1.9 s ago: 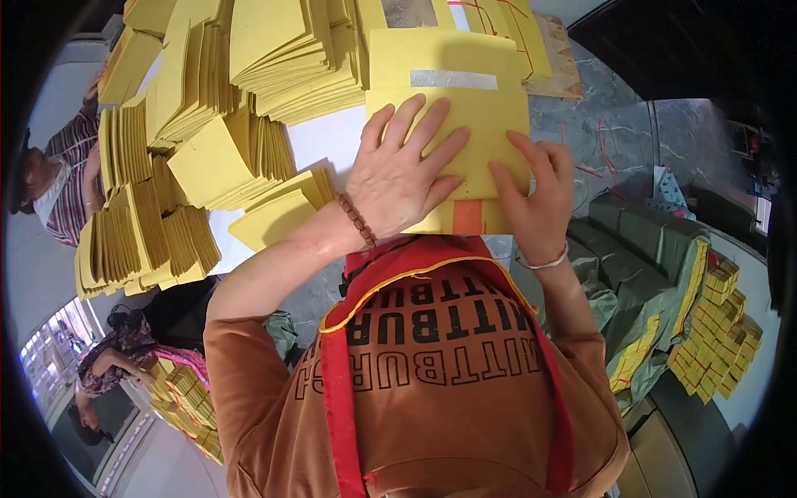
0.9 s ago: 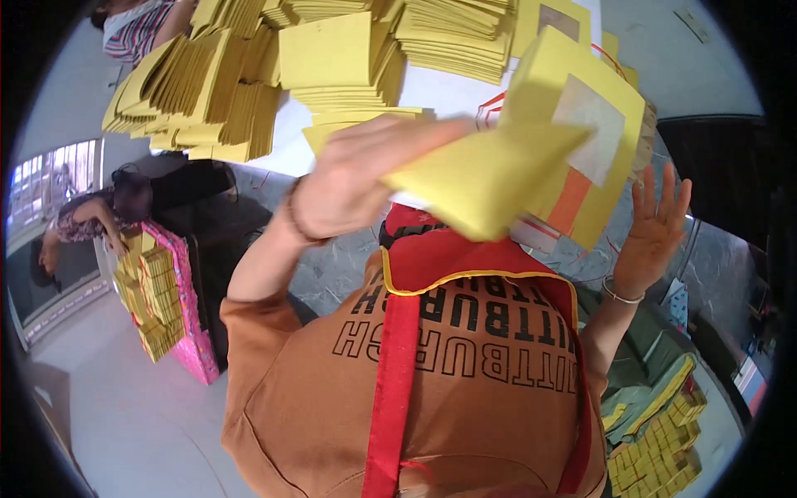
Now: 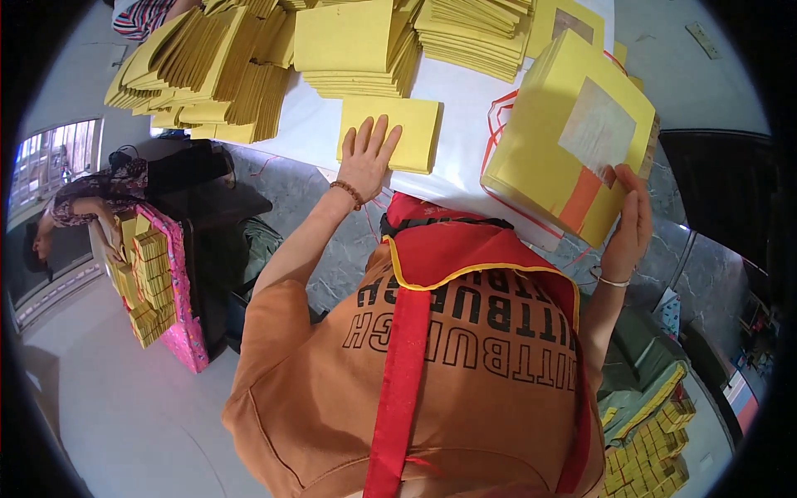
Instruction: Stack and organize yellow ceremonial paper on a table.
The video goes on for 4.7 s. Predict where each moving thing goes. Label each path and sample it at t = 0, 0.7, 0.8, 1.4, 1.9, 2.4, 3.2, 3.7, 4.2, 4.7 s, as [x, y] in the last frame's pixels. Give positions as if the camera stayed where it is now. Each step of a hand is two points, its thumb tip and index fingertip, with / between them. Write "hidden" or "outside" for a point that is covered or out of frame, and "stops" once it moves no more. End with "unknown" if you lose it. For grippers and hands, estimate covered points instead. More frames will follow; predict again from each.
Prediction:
yellow joss paper with silver foil: [391, 134] [376, 115] stops
yellow joss paper with silver foil: [585, 137] [585, 137] [585, 137] [605, 148] [609, 144] [617, 142] [609, 154] [606, 146] [620, 147] [613, 150]
left hand: [380, 162]/[397, 128] [436, 152]/[455, 120] [497, 184]/[525, 148] [540, 180]/[543, 171] [541, 159]/[539, 155] [528, 137]/[566, 136] [541, 126]/[532, 127] [537, 126]/[533, 114] [539, 110]/[527, 74] [559, 186]/[586, 156]
right hand: [634, 195]/[622, 170] [600, 192]/[608, 173] [594, 192]/[603, 175] [620, 195]/[593, 190] [626, 199]/[593, 185] [604, 206]/[609, 185] [617, 205]/[627, 182] [600, 198]/[608, 176] [604, 191]/[614, 172] [600, 200]/[623, 180]

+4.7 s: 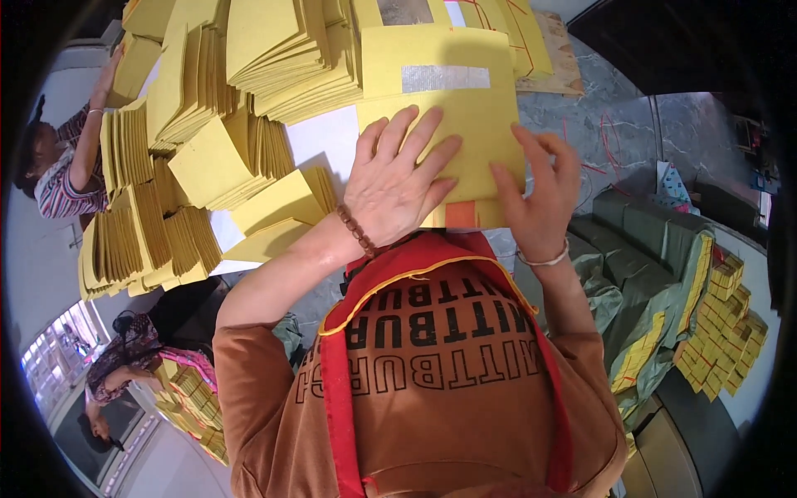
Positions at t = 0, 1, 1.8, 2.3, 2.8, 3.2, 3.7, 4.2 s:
yellow joss paper with silver foil: [442, 143] [148, 265] [286, 216] [290, 215] [261, 225] stops
left hand: [446, 184]/[455, 138] [148, 276]/[146, 250] [300, 227]/[296, 200] [318, 238]/[301, 200] [303, 223]/[292, 197] [402, 220]/[405, 182] [409, 194]/[408, 183] [406, 196]/[413, 182]
right hand: [496, 171]/[511, 133] [388, 293]/[355, 283] [338, 245]/[325, 226] [339, 257]/[335, 248] [475, 231]/[452, 199] [485, 173]/[480, 158] [524, 174]/[486, 155] [495, 192]/[483, 167]

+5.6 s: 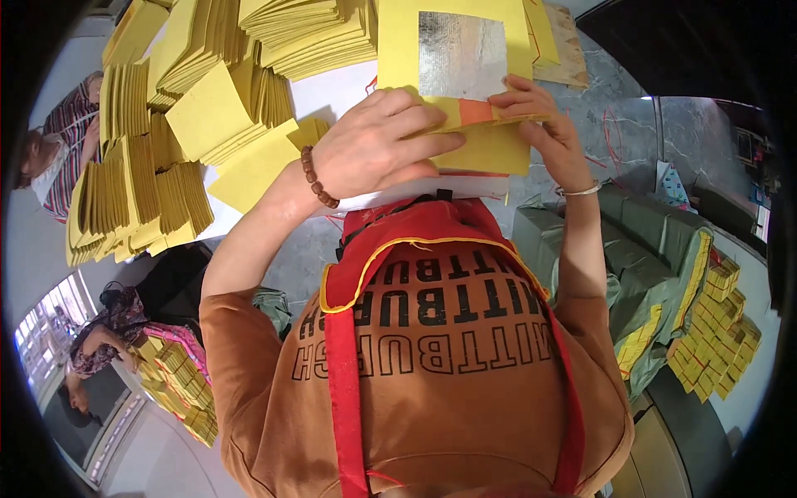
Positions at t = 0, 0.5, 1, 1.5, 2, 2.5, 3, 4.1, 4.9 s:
yellow joss paper with silver foil: [458, 68] [458, 68] [461, 73] [459, 112] [468, 61] [457, 54] [463, 49] [448, 53] [263, 189]
left hand: [429, 161]/[455, 138] [426, 149]/[452, 132] [404, 134]/[441, 110] [394, 154]/[414, 132] [409, 84]/[408, 70] [405, 78]/[404, 69] [463, 91]/[460, 42] [448, 93]/[468, 43] [291, 188]/[293, 157]
right hand: [514, 129]/[500, 113] [510, 129]/[501, 111] [504, 124]/[495, 102] [510, 175]/[499, 167] [522, 109]/[527, 72] [511, 110]/[509, 82] [513, 112]/[512, 83] [561, 80]/[556, 44] [560, 83]/[549, 62]

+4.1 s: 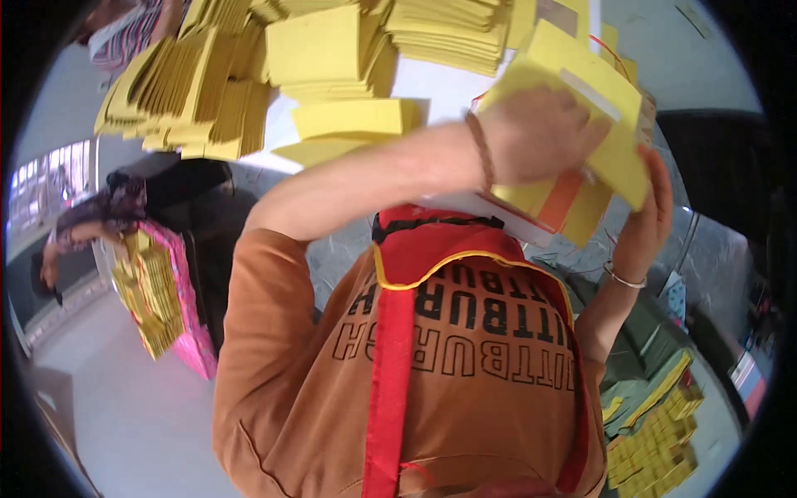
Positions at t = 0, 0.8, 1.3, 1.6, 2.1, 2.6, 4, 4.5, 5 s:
yellow joss paper with silver foil: [579, 118] [362, 141] [362, 123] stops
yellow joss paper with silver foil: hidden [565, 133] [565, 133] [565, 133] [565, 133] [567, 134] [571, 130] [550, 186] [566, 149]
left hand: [561, 149]/[595, 118] [359, 152]/[376, 126] [357, 163]/[379, 123] [361, 171]/[390, 129] [503, 193]/[533, 170] [511, 184]/[520, 175] [507, 180]/[535, 155] [484, 178]/[519, 179] [525, 129]/[518, 121]
right hand: [643, 181]/[652, 148] [639, 180]/[637, 158] [633, 176]/[636, 155] [624, 182]/[627, 163] [582, 183]/[584, 170] [595, 198]/[574, 186] [577, 197]/[576, 180] [572, 229]/[575, 210] [588, 199]/[605, 171]

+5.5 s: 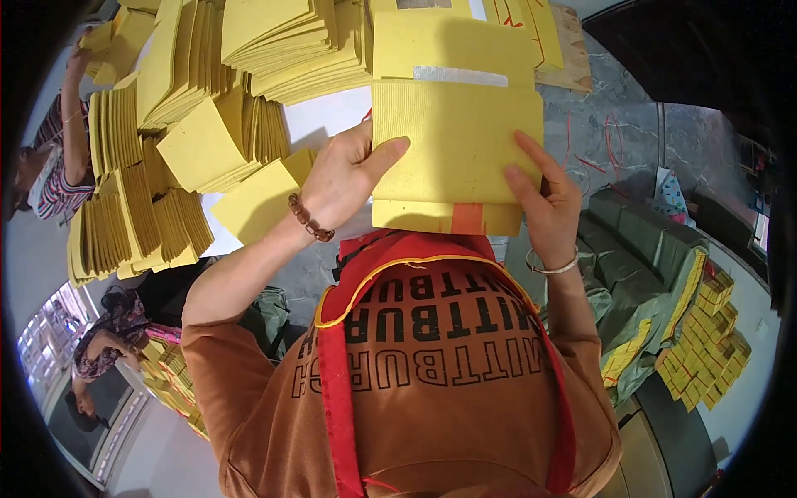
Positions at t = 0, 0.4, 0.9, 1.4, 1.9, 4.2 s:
yellow joss paper with silver foil: [456, 139] [457, 140] [456, 134] [450, 136] [199, 189] hidden
stack of folded yellow papers: [264, 204] [264, 204] [264, 204] [264, 204] [264, 204] [308, 211]
left hand: [402, 144]/[406, 131] [417, 142]/[412, 90] [463, 191]/[479, 131] [461, 179]/[480, 135] [196, 252]/[179, 219] [305, 233]/[256, 195]
right hand: [509, 174]/[514, 139] [509, 173]/[515, 140] [479, 186]/[496, 134] [509, 171]/[504, 122] [360, 309]/[325, 282] [338, 216]/[333, 166]

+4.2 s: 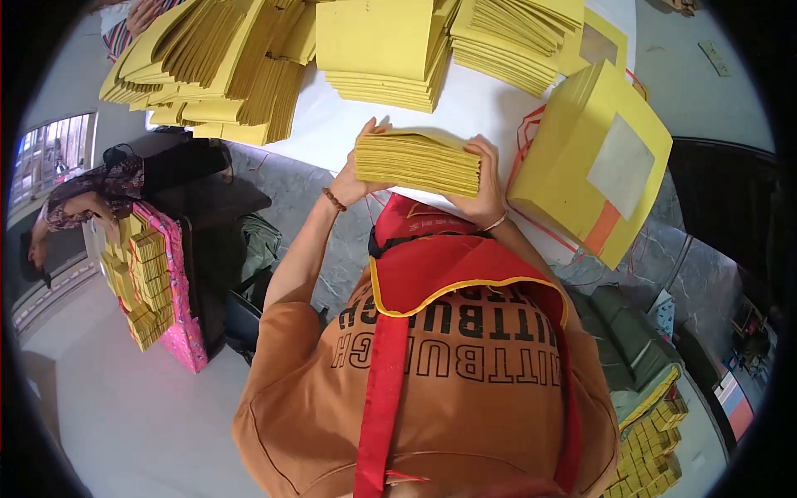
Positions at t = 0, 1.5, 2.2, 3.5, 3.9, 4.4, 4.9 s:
stack of folded yellow papers: [417, 162] [460, 158] [449, 160] [374, 130] [366, 129] [366, 119] [366, 119]
left hand: [397, 181]/[374, 116] [421, 148]/[416, 118] [431, 144]/[404, 126] [327, 133]/[327, 127] [322, 128]/[319, 121] [277, 123]/[274, 116] [475, 153]/[487, 138]
right hand: [444, 182]/[472, 137] [485, 162]/[454, 151] [478, 167]/[446, 163] [391, 144]/[410, 124] [386, 147]/[404, 126] [417, 165]/[438, 130] [628, 443]/[632, 478]

